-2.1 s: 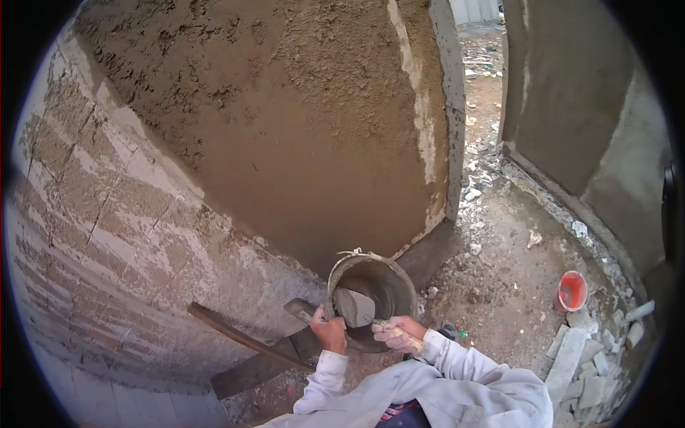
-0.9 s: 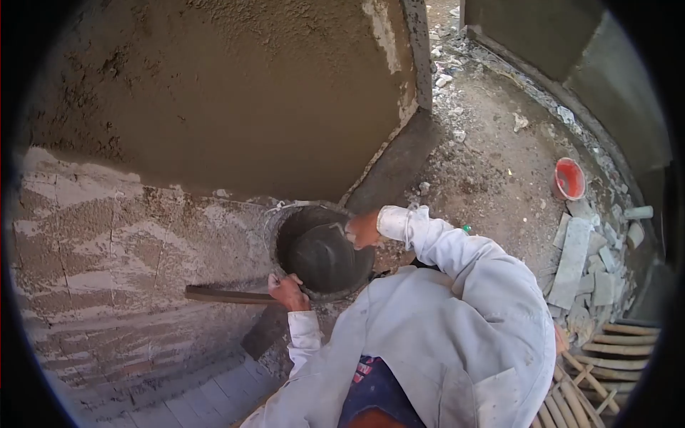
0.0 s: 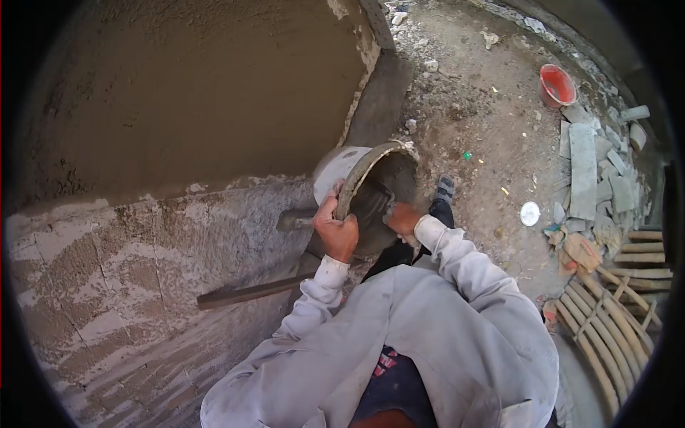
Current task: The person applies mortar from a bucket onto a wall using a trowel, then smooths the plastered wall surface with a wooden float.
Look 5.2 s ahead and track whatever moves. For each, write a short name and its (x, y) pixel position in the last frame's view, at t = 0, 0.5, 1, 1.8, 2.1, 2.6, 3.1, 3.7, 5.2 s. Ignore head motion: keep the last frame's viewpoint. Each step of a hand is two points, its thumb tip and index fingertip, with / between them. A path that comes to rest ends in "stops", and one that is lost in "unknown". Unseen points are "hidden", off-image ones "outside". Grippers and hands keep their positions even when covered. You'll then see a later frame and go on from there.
mortar-stained grey bucket: (367, 195) (382, 165) (342, 184) (373, 177) (437, 160) (471, 140) stops
metal trowel with wooden handle: (379, 203) (418, 161) (463, 109) (379, 140) (449, 164) (468, 147) stops
long wooden plastering float: (299, 219) (299, 219) (299, 219) (299, 219) (299, 219) (299, 219) (299, 219) (315, 220) (332, 85)
left hand: (345, 213)/(343, 188) (356, 182)/(349, 176) (321, 203)/(316, 201) (364, 187)/(363, 186) (424, 159)/(419, 156) (395, 191)/(392, 192) (311, 237)/(309, 237) (309, 223)/(309, 229) (183, 134)/(163, 139)
right hand: (385, 219)/(388, 217) (432, 171)/(429, 173) (447, 104)/(449, 101) (370, 149)/(374, 146) (445, 180)/(448, 175) (459, 178)/(460, 178) (459, 242)/(460, 241) (336, 220)/(336, 208) (335, 76)/(347, 82)

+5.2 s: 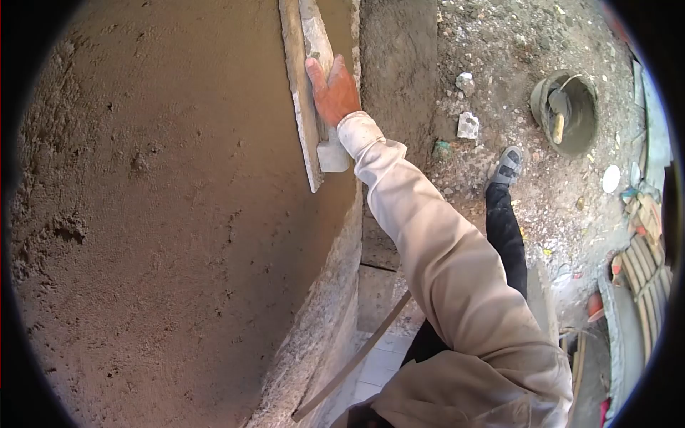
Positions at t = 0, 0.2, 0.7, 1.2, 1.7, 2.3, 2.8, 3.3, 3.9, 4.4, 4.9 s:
long wooden plastering float: (311, 80) (325, 99) (345, 150) (299, 211) (250, 220) hidden hidden hidden hidden hidden hidden
right hand: (310, 61)/(341, 57) (323, 80)/(345, 79) (345, 141)/(353, 152) (294, 230)/(304, 220) (242, 245)/(259, 224) unknown

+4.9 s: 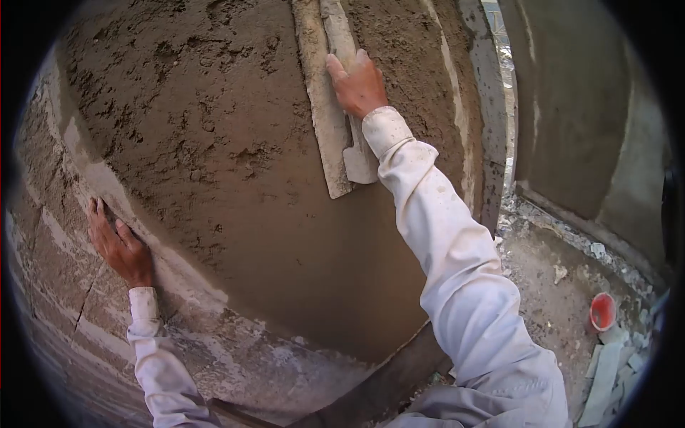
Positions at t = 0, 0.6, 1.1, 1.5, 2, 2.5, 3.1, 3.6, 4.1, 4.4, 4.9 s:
long wooden plastering float: (335, 75) (359, 99) (375, 116) (388, 187) (273, 131) (359, 29) (405, 96) (409, 132) (411, 108) (412, 94) (394, 75)

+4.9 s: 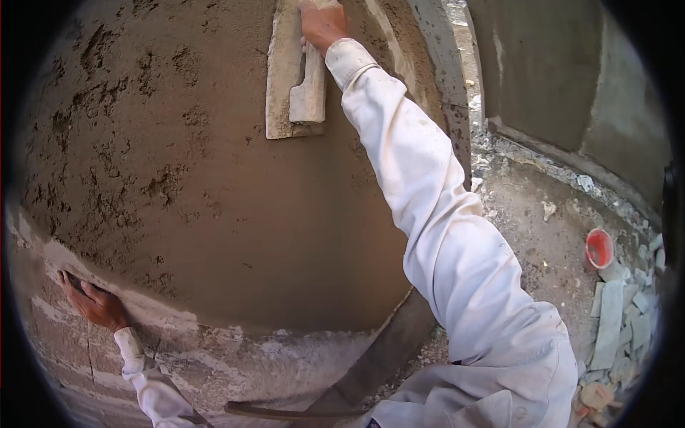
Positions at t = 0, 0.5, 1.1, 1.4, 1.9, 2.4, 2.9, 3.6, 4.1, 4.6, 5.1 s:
long wooden plastering float: (300, 37) (352, 133) (210, 161) (326, 173) (280, 161) (340, 103) (375, 148) (311, 106) (389, 182) (319, 174) (397, 192)
right hand: (302, 1)/(320, 11) (358, 111)/(362, 120) (215, 171)/(241, 153) (329, 174)/(344, 165) (294, 177)/(313, 159) (349, 44)/(365, 50) (390, 115)/(391, 119) (314, 72)/(333, 70) (399, 168)/(394, 176) (326, 188)/(345, 176) (400, 184)/(397, 190)

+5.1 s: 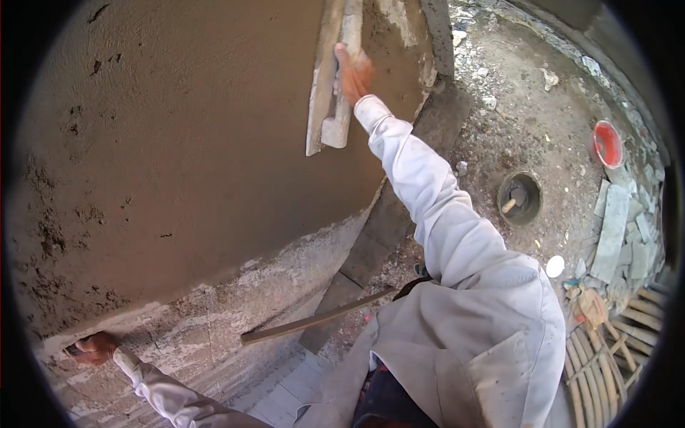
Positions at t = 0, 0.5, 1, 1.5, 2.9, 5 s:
long wooden plastering float: (336, 59) (371, 76) (336, 69) (365, 125) (308, 135) (419, 180)
right hand: (336, 47)/(337, 56) (380, 55)/(374, 63) (340, 70)/(349, 66) (374, 115)/(367, 122) (309, 124)/(316, 127) (433, 182)/(425, 184)

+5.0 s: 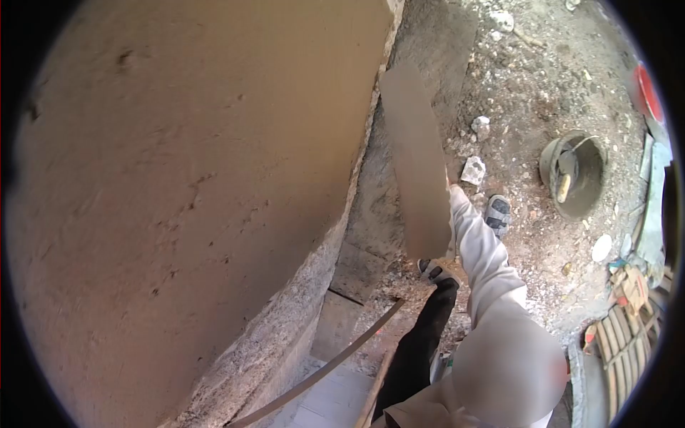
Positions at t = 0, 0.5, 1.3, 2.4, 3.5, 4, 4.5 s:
long wooden plastering float: (417, 164) (378, 335) (158, 348) outside outside (332, 386) (335, 301)
right hand: (442, 165)/(429, 168) (418, 348)/(392, 319) (149, 381)/(202, 319) outside (408, 427)/(390, 419) (491, 361)/(494, 355) (554, 372)/(556, 370)

